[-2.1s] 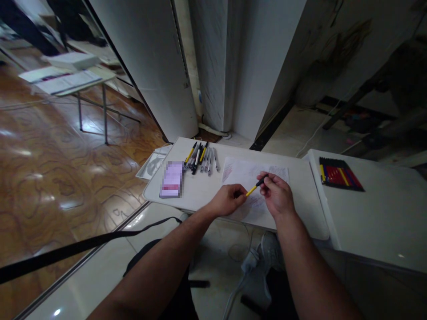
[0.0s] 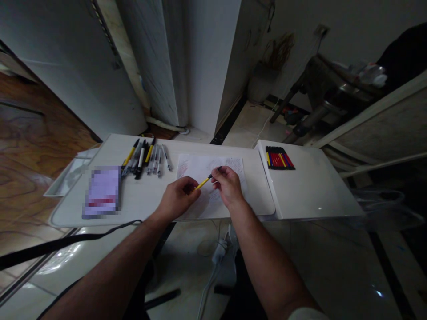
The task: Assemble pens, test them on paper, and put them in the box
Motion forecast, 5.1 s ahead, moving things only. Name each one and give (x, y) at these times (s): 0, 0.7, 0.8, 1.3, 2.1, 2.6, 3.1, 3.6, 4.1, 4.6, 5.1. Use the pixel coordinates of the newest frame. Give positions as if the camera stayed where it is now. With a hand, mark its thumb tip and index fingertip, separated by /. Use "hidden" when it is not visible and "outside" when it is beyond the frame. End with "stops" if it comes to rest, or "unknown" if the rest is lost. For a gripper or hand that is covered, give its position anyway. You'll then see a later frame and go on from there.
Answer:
yellow pen barrel: (202, 183) (202, 184) (202, 184) (200, 181) (201, 182) (199, 183) (198, 181) (195, 181) (188, 176) stops
black pen grip section: (212, 175) (212, 176) (212, 176) (211, 171) (212, 174) (213, 173) (212, 173) (233, 162) (226, 166) (212, 172) (213, 170)
thin ink refill: hidden hidden hidden hidden hidden hidden hidden (217, 169) (212, 175) (201, 185) (201, 182)
left hand: (200, 191)/(197, 189) (199, 190)/(199, 191) (198, 189)/(199, 192) (198, 188)/(196, 187) (196, 188)/(198, 187) (195, 188)/(197, 187) (194, 188)/(195, 187) (191, 187)/(193, 185) (187, 183)/(187, 182) (187, 182)/(187, 181) (196, 189)/(198, 189)
right hand: (212, 171)/(217, 172) (211, 172)/(215, 171) (212, 172)/(215, 171) (212, 172)/(213, 165) (209, 173)/(210, 169) (212, 171)/(210, 166) (213, 170)/(213, 167) (233, 162)/(234, 158) (225, 165)/(226, 163) (209, 173)/(209, 171) (210, 169)/(210, 169)

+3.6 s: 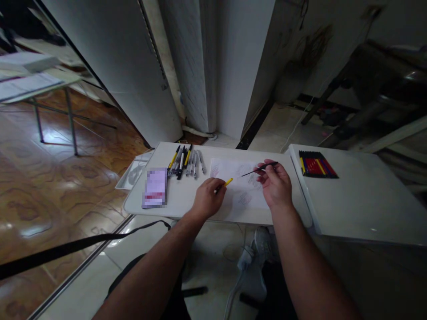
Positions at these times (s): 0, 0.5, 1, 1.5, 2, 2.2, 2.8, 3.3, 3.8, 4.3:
yellow pen barrel: (227, 183) (221, 178) (218, 178) stops
black pen grip section: (266, 166) (258, 170) (243, 176) (245, 174) (253, 170) (250, 171) (259, 169) (238, 178) (236, 184) (231, 187)
thin ink refill: (250, 172) (244, 179) (233, 187) (233, 184) (232, 181) (232, 181) (229, 181) (220, 182) stops
left hand: (224, 188)/(225, 187) (220, 185)/(220, 184) (219, 184)/(219, 182) (228, 191)/(229, 191) (227, 190)/(228, 190) (228, 190)/(228, 191) (225, 189)/(226, 189) (221, 189)/(219, 187) (220, 190)/(218, 189) (218, 189)/(216, 185)
right hand: (266, 166)/(267, 163) (258, 169)/(258, 167) (241, 176)/(240, 175) (242, 173)/(241, 172) (252, 169)/(253, 168) (248, 170)/(248, 170) (256, 167)/(256, 168) (234, 178)/(235, 180) (235, 184)/(233, 184) (229, 187)/(229, 183)

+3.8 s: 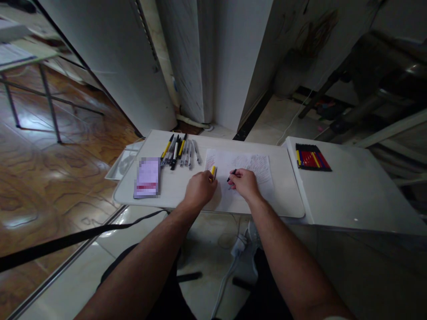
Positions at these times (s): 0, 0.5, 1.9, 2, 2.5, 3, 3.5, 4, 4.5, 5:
black pen grip section: (232, 175) (226, 178) (218, 178) stops
small pen spring: hidden hidden (242, 204) (243, 205) (244, 201) (238, 188) (232, 177) stops
right hand: (230, 176)/(229, 175) (224, 178)/(224, 175) (237, 198)/(236, 197) (238, 193)/(239, 193) (245, 207)/(249, 207) (241, 197)/(243, 198) (231, 177)/(233, 178) (230, 179)/(233, 179) stops

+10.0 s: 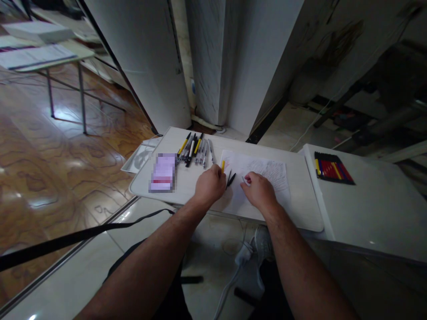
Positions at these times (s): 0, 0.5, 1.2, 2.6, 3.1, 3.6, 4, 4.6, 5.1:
yellow pen barrel: (223, 167) (222, 168) (223, 168) (227, 168) (223, 167) (223, 168) (223, 168) (227, 169) (234, 172)
black pen grip section: (232, 180) (233, 178) (235, 182) (242, 179) (247, 174) (247, 175) (247, 176) (248, 177) (250, 178)
thin ink refill: (229, 178) (229, 178) (229, 178) (229, 178) (230, 178) (234, 180) (232, 182) (249, 171) (264, 163)
left hand: (222, 174)/(221, 175) (221, 176)/(220, 176) (222, 176)/(220, 176) (226, 174)/(226, 173) (222, 173)/(221, 174) (222, 175)/(220, 177) (222, 176)/(220, 177) (227, 175)/(225, 176) (229, 177)/(231, 177)
right hand: (244, 183)/(245, 179) (231, 189)/(229, 184) (235, 186)/(234, 186) (241, 179)/(237, 176) (232, 185)/(228, 182) (237, 185)/(234, 184) (239, 186)/(236, 183) (246, 173)/(244, 173) (264, 159)/(263, 164)

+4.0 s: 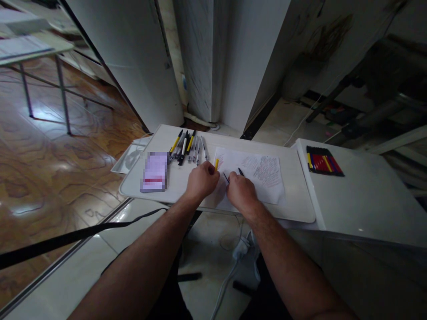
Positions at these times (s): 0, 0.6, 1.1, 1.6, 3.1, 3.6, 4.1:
yellow pen barrel: (216, 165) (221, 166) (227, 169) (229, 170) stops
thin ink refill: (226, 179) (243, 167) (256, 159) (250, 160) (241, 165) stops
left hand: (216, 173)/(214, 175) (221, 172)/(219, 173) (223, 174)/(225, 174) (223, 174)/(226, 173) (222, 173)/(225, 172) (223, 173)/(226, 173) (224, 176)/(226, 176)
right hand: (233, 183)/(230, 180) (240, 169)/(238, 170) (257, 154)/(256, 160) (251, 156)/(249, 160) (243, 162)/(243, 163) stops

